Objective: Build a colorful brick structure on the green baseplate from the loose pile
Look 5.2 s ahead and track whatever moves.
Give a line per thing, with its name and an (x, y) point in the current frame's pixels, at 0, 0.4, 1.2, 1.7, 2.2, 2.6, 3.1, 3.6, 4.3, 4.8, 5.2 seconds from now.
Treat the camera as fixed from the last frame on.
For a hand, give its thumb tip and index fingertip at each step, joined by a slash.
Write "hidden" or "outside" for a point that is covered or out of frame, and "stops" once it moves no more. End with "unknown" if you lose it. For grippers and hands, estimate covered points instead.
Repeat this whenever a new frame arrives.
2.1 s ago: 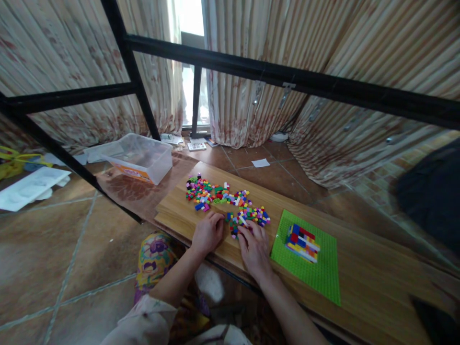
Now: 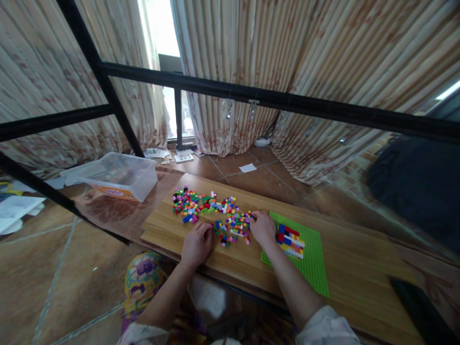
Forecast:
small blue brick: (252, 218) (251, 217) (309, 250) (306, 249) (301, 245) stops
right hand: (252, 217)/(251, 216) (253, 216)/(249, 212) (308, 253)/(305, 247) (308, 252)/(305, 248) (302, 247)/(301, 246) (300, 245)/(300, 244) (307, 246)/(301, 245) (301, 245)/(302, 243) (299, 244)/(300, 243) (308, 244)/(307, 245) (251, 239)/(246, 235)

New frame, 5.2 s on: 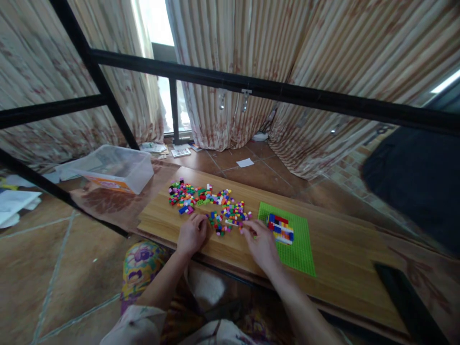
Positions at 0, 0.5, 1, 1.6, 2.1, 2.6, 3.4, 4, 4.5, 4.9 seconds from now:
long white brick: (231, 223) (232, 224) (231, 231) (226, 225) (244, 241) (248, 246) (235, 237) stops
small pink brick: hidden hidden hidden hidden (242, 230) (242, 230) (243, 230) (285, 228) (280, 223) (281, 223)
left hand: (206, 221)/(209, 222) (211, 220)/(212, 217) (228, 221)/(230, 224) (223, 226)/(223, 222) (242, 243)/(242, 239) (226, 244)/(227, 241) (210, 233)/(213, 230) stops
right hand: (244, 228)/(240, 225) (234, 221)/(231, 219) (237, 222)/(233, 223) (233, 220)/(227, 220) (249, 245)/(243, 244) (254, 250)/(250, 251) (245, 232)/(240, 233) (290, 232)/(284, 230) (285, 229)/(277, 226) (285, 229)/(279, 225)

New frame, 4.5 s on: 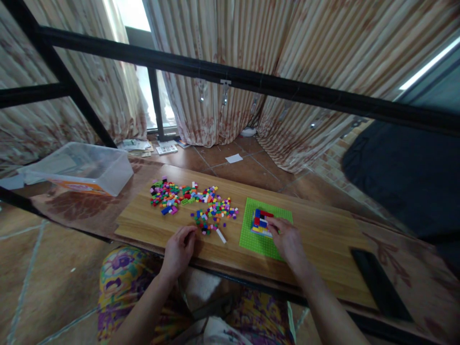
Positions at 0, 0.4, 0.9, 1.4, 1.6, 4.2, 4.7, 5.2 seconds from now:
right hand: (270, 224)/(263, 222) (270, 224)/(264, 220) (269, 224)/(264, 218) (267, 222)/(264, 216) (266, 221)/(264, 217) (261, 229)/(264, 215) stops

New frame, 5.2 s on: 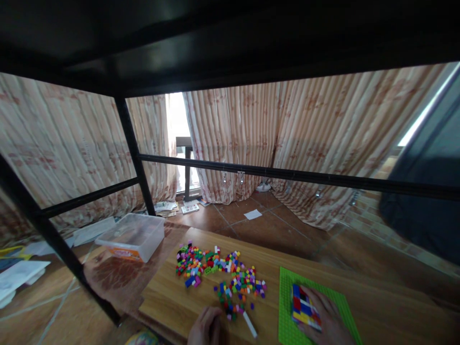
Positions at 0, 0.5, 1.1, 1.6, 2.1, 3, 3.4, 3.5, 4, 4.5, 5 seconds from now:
small indigo brick: (252, 306) (252, 306) (253, 304) (297, 318) (321, 309) (315, 306) (316, 307) (316, 307) (314, 307) hidden hidden
right hand: (305, 318)/(301, 288) (288, 309)/(284, 291) (255, 306)/(251, 312) (299, 325)/(292, 319) (324, 311)/(317, 310) (319, 310)/(318, 309) (320, 312)/(316, 310) (322, 314)/(315, 309) (319, 320)/(310, 309) (308, 318)/(302, 307) (264, 293)/(262, 297)

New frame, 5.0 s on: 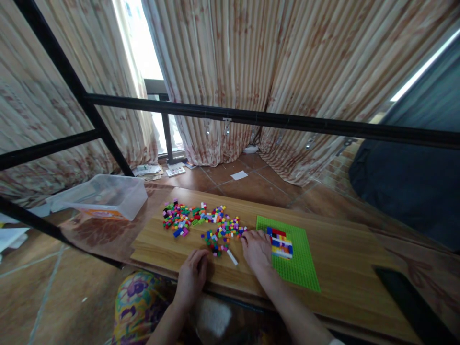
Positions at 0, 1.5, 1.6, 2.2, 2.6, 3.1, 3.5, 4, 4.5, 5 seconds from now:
small toy brick: (241, 235) (285, 244) (287, 243) (287, 241) (283, 242) (282, 241) (283, 240) hidden hidden hidden
right hand: (244, 237)/(242, 240) (287, 244)/(283, 245) (288, 244)/(284, 244) (286, 240)/(289, 236) (284, 239)/(287, 236) (283, 240)/(286, 238) (284, 240)/(285, 241) (278, 239)/(279, 233) (244, 236)/(238, 234) (242, 236)/(239, 238)

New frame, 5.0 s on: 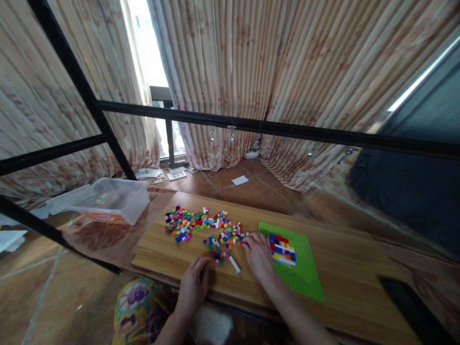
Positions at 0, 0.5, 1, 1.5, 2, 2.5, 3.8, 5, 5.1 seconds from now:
small toy brick: (242, 241) (292, 251) (291, 252) (295, 250) (292, 251) (292, 251) hidden hidden hidden
small dark brick: hidden hidden hidden hidden hidden hidden (223, 253) (288, 261) (290, 256)
right hand: (244, 242)/(241, 244) (294, 251)/(288, 252) (293, 252)/(287, 256) (295, 250)/(292, 250) (290, 249)/(290, 247) (291, 248)/(292, 247) (225, 253)/(221, 256) (290, 265)/(285, 261) (293, 261)/(289, 258)

